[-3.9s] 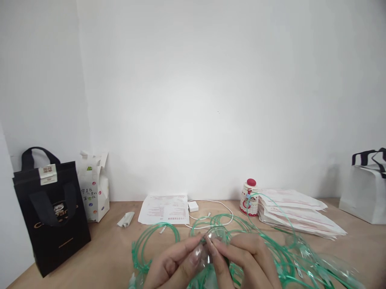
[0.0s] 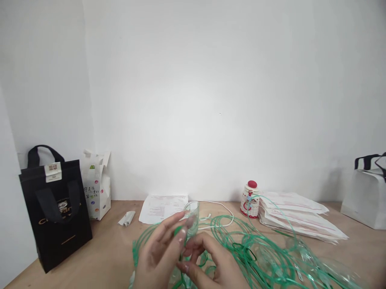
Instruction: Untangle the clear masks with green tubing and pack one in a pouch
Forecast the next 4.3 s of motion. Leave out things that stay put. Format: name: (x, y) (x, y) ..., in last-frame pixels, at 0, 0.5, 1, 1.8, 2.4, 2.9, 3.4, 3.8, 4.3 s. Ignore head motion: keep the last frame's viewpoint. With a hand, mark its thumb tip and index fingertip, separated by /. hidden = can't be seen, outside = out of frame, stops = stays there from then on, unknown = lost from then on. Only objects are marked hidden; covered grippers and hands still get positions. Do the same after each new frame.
clear mask with green strap: (190, 225) (186, 227) (167, 220) (116, 205) (124, 210) (136, 207) (170, 232) (173, 229) (181, 236)
left hand: (183, 231)/(182, 217) (182, 230)/(182, 224) (156, 215)/(158, 215) (108, 204)/(110, 200) (116, 205)/(117, 201) (137, 208)/(134, 209) (175, 236)/(170, 234) (178, 233)/(172, 212) (186, 244)/(189, 220)
right hand: (183, 262)/(183, 255) (170, 275)/(161, 250) (214, 212)/(210, 214) (255, 199)/(265, 220) (293, 206)/(299, 200) (322, 202)/(332, 199) (280, 196)/(274, 205) (215, 217)/(207, 234) (211, 223)/(203, 231)

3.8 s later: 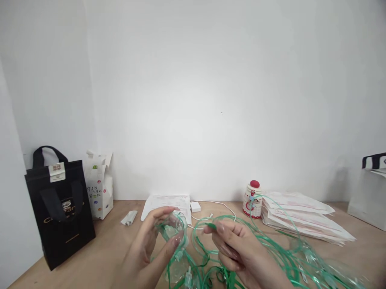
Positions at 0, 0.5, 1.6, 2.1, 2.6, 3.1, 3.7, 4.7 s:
clear mask with green strap: (174, 228) (182, 235) (186, 244) (187, 246) (188, 249) (189, 256) (190, 257) (202, 246)
left hand: (179, 232)/(173, 211) (187, 243)/(190, 219) (189, 252)/(195, 227) (188, 256)/(194, 229) (188, 259)/(197, 232) (189, 261)/(180, 204) (190, 263)/(183, 205) (193, 266)/(197, 274)
right hand: (216, 217)/(208, 234) (212, 222)/(205, 231) (203, 234)/(199, 247) (204, 238)/(195, 246) (204, 241)/(202, 253) (209, 234)/(211, 244) (201, 236)/(201, 250) (200, 228)/(203, 236)

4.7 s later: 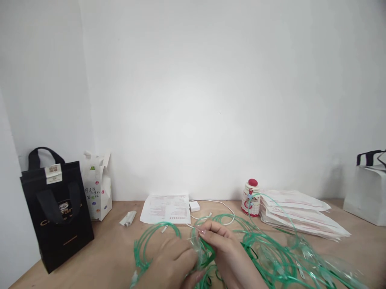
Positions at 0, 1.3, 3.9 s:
clear mask with green strap: (200, 246) (206, 218) (160, 223)
left hand: (192, 265)/(196, 273) (166, 215)/(162, 192) (157, 216)/(156, 222)
right hand: (199, 227)/(202, 235) (217, 212)/(217, 221) (231, 231)/(232, 228)

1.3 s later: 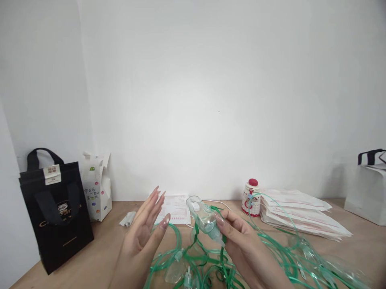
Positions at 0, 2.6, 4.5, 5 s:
clear mask with green strap: (205, 219) (159, 223) hidden (156, 210)
coil of green tubing: (160, 247) (160, 247) (194, 200) (208, 193)
left hand: (165, 216)/(161, 193) (156, 217)/(154, 223) unknown
right hand: (216, 213)/(216, 222) (231, 231)/(232, 228) (210, 194)/(206, 191) (243, 196)/(236, 184)

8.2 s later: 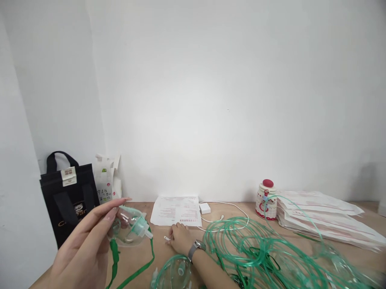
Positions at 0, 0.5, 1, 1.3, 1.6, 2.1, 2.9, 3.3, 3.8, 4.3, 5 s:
clear mask with green strap: (126, 228) (127, 235) (156, 238) (195, 256) (200, 259) (201, 263) (204, 268) (201, 236) (204, 238) (206, 243) (211, 244)
small metal nose clip: (168, 238) (165, 245) (208, 223) (220, 237) (222, 238) (224, 240) (222, 243) (224, 233) (219, 247) (217, 244) (222, 241)
right hand: (168, 238)/(170, 233) (166, 239)/(167, 233) (199, 209)/(199, 212) (224, 226)/(220, 229) (217, 228)/(211, 234) (219, 223)/(220, 242) (215, 228)/(215, 249) (228, 219)/(230, 242) (220, 230)/(223, 254) (218, 229)/(223, 254) (222, 226)/(229, 249)

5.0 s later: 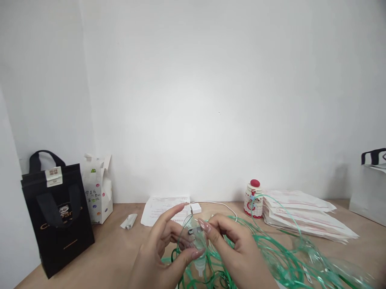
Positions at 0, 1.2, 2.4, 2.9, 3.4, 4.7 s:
clear mask with green strap: (194, 239) (186, 255) (183, 256) (185, 255) (189, 257) (197, 253)
small metal nose clip: (195, 230) (189, 241) (188, 245) (190, 243) (191, 242) (196, 236)
left hand: (196, 245)/(182, 205) (177, 228)/(172, 225) unknown
right hand: (205, 222)/(211, 243) (204, 226)/(201, 239) (197, 225)/(197, 247) (197, 227)/(198, 246) (201, 225)/(204, 246) (203, 219)/(203, 239)

